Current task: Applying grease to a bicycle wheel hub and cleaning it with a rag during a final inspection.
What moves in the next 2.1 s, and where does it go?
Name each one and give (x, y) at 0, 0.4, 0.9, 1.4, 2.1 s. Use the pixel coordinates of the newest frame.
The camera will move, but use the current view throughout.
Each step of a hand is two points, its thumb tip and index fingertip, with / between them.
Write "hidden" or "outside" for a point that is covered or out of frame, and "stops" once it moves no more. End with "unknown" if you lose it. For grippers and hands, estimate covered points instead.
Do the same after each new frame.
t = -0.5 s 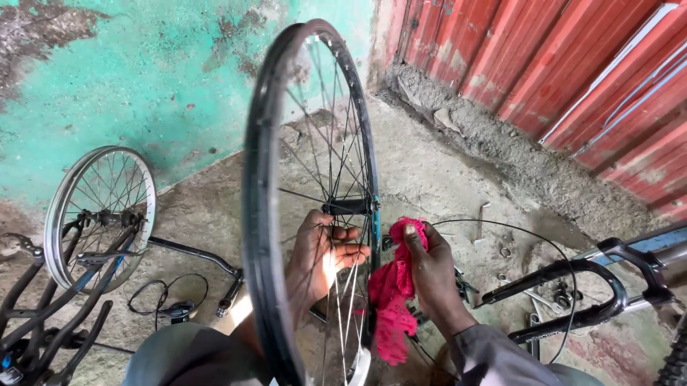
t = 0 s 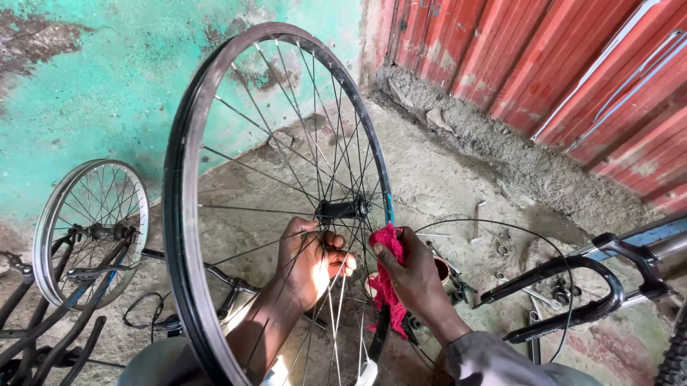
large black-rimmed bicycle wheel: (333, 209) (333, 209) (338, 211) (338, 209) (345, 217)
pink rag: (389, 273) (388, 268) (379, 245) (384, 245) (414, 262)
left hand: (313, 220)/(327, 239) (307, 221)/(324, 240) (310, 227)/(332, 241) (311, 228)/(334, 242) (321, 235)/(334, 255)
right hand: (369, 245)/(378, 250) (376, 247)/(374, 243) (369, 258)/(364, 238) (374, 258)/(377, 239) (409, 219)/(413, 237)

